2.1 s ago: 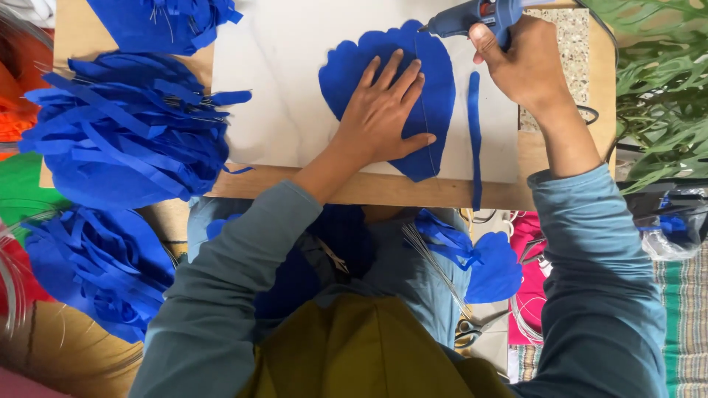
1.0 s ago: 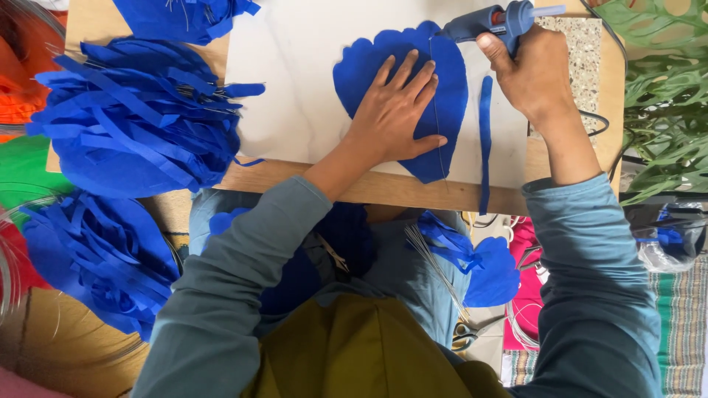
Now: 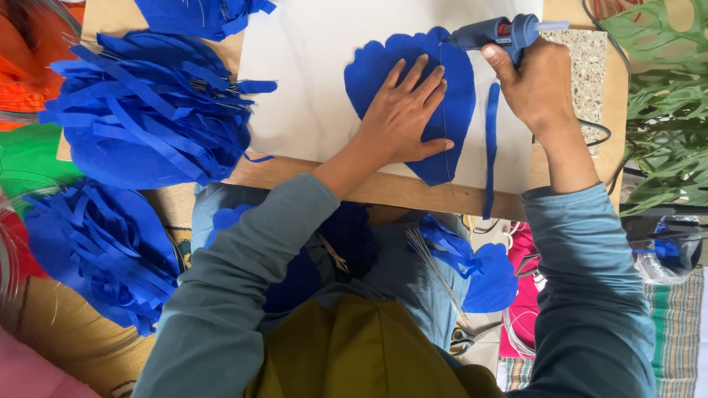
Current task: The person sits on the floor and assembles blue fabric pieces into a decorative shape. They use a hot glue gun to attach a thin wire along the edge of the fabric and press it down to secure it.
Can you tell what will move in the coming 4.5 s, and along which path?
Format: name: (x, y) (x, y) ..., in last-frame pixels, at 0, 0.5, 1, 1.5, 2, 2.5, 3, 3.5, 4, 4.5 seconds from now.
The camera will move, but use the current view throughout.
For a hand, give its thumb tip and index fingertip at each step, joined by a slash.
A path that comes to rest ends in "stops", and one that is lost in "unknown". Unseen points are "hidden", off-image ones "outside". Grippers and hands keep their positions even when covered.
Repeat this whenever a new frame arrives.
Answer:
blue hot glue gun: (498, 33) (496, 33) (498, 36) (516, 34) (515, 56) outside (565, 110) stops
narrow blue fabric strip: (491, 149) (491, 149) (491, 149) (491, 149) (491, 149) (491, 149) (491, 149) (490, 144) (455, 117) (449, 103)
right hand: (486, 49)/(509, 59) (484, 49)/(506, 58) (485, 52)/(508, 60) (513, 58)/(512, 49) (500, 77)/(524, 52) outside (586, 147)/(591, 107) (488, 105)/(491, 100) (447, 60)/(460, 57) (450, 52)/(461, 49)

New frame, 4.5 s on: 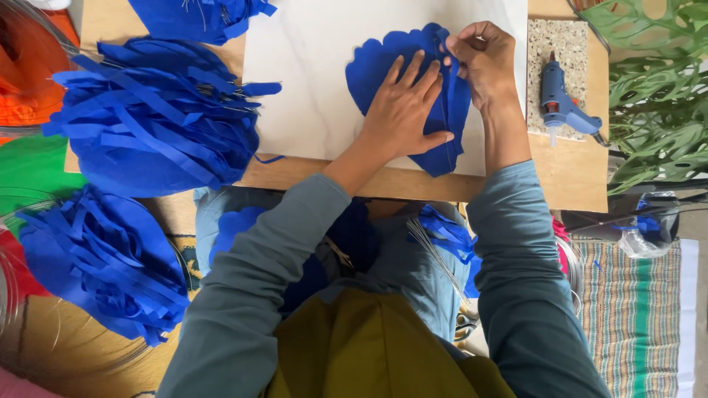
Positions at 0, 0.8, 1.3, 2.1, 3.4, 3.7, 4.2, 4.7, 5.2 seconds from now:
narrow blue fabric strip: (450, 94) (456, 100) (455, 104) (453, 104) (459, 115) (457, 115) (459, 115) (458, 115) (459, 122)
right hand: (450, 42)/(461, 39) (448, 52)/(450, 44) (448, 53)/(450, 48) (447, 54)/(449, 49) (463, 54)/(443, 42) (485, 58)/(459, 20) (457, 65)/(441, 44) (474, 65)/(454, 36) (457, 72)/(443, 41)

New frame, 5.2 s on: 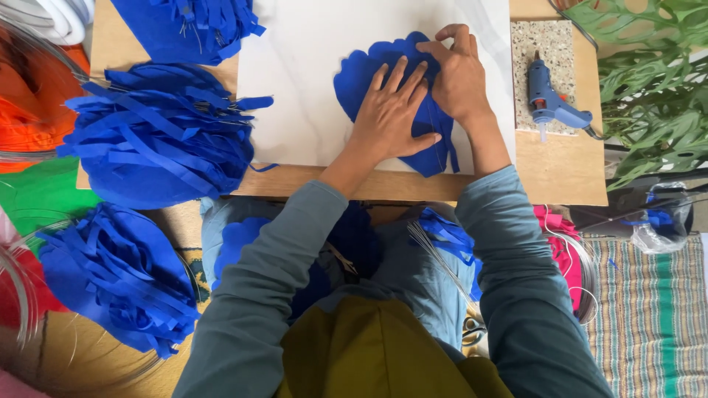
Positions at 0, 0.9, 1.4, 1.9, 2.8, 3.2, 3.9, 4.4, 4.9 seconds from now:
narrow blue fabric strip: (445, 124) (442, 124) (436, 100) (441, 102) (430, 108) (433, 105) (449, 111) (441, 123) (433, 122)
left hand: (436, 135)/(423, 81) (414, 92)/(418, 68) (408, 84)/(414, 66) (406, 87)/(414, 67) (411, 81)/(410, 44) (410, 80)/(414, 41) (418, 82)/(415, 46) (420, 74)/(417, 47) (428, 86)/(415, 42)
right hand: (439, 76)/(422, 48) (439, 85)/(440, 56) (440, 62)/(438, 48) (435, 65)/(441, 51) (429, 75)/(436, 63) (435, 69)/(440, 60) (453, 117)/(450, 102) (445, 148)/(442, 134) (436, 155)/(438, 139)

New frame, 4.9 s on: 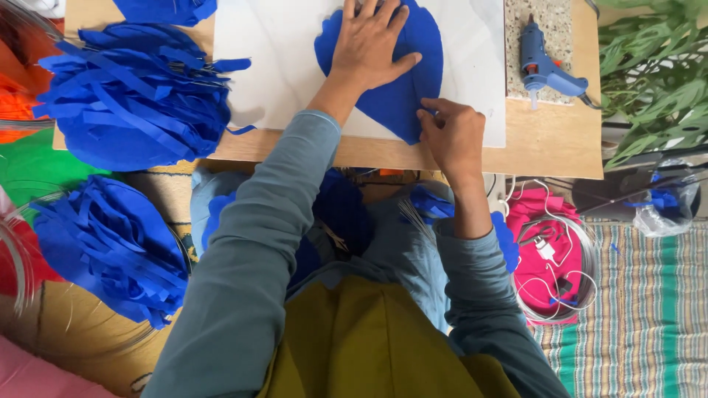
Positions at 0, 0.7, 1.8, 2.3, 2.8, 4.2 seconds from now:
narrow blue fabric strip: (419, 83) (413, 81) (415, 94) (408, 88) (413, 86) (431, 109)
left hand: (417, 54)/(403, 8) (410, 49)/(400, 6) (408, 72)/(396, 38) unknown
right hand: (422, 118)/(425, 102) (422, 120)/(421, 108) (425, 131)/(414, 118) (452, 138)/(442, 124) (425, 148)/(426, 122) (449, 126)/(453, 117)

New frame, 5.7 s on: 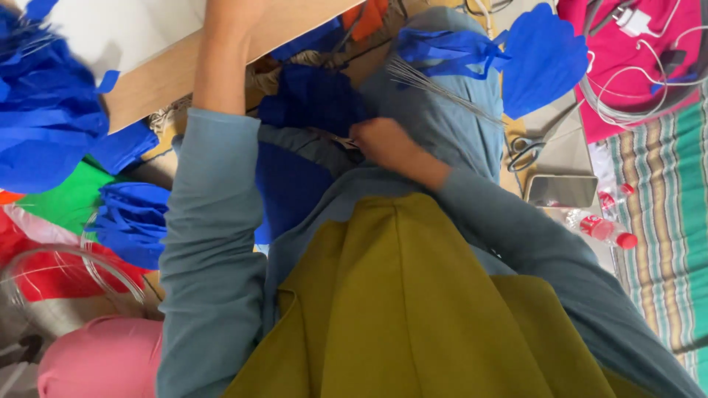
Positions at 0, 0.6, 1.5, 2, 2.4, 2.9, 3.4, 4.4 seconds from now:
black-handled scissors: (347, 143) (399, 165) outside outside outside (357, 90) (337, 169) (312, 160)
right hand: (366, 140)/(361, 138) (416, 179)/(407, 162) (377, 16)/outside (390, 17)/outside (396, 26)/outside (374, 181)/(373, 173) (339, 160)/(332, 158) (308, 35)/(306, 31)

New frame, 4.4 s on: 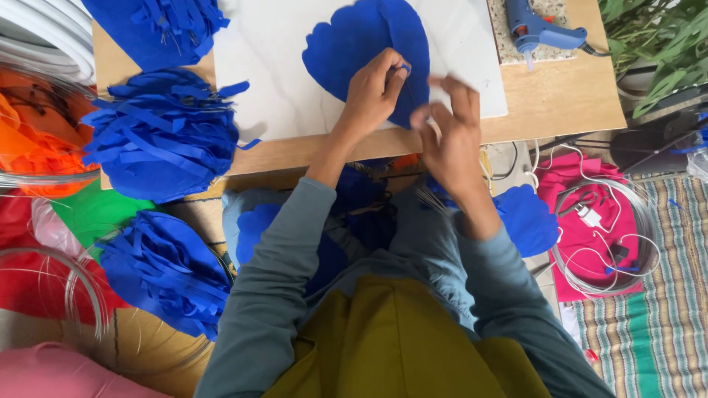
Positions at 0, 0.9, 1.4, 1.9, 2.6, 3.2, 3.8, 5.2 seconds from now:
blue hot glue gun: (533, 29) (533, 29) (533, 29) (533, 29) (533, 29) (533, 29) (533, 29) (565, 6)
narrow blue fabric strip: (393, 31) (393, 31) (393, 31) (393, 31) (393, 31) (393, 31) (386, 59) (376, 63)
thin metal wire: (409, 97) (406, 89) (407, 94) (413, 95) (413, 94) (408, 90) (404, 90) (394, 85)
left hand: (404, 74)/(402, 70) (358, 43)/(373, 15) (367, 43)/(374, 19) (388, 25)/(376, 17) (397, 40)/(378, 13) (384, 33)/(377, 21) (355, 33)/(375, 2) (361, 5)/outside
right hand: (414, 128)/(415, 125) (410, 81)/(408, 65) (412, 99)/(403, 82) (411, 109)/(402, 95) (412, 105)/(402, 98) (411, 116)/(403, 106) (417, 92)/(414, 81) (554, 34)/(573, 25)

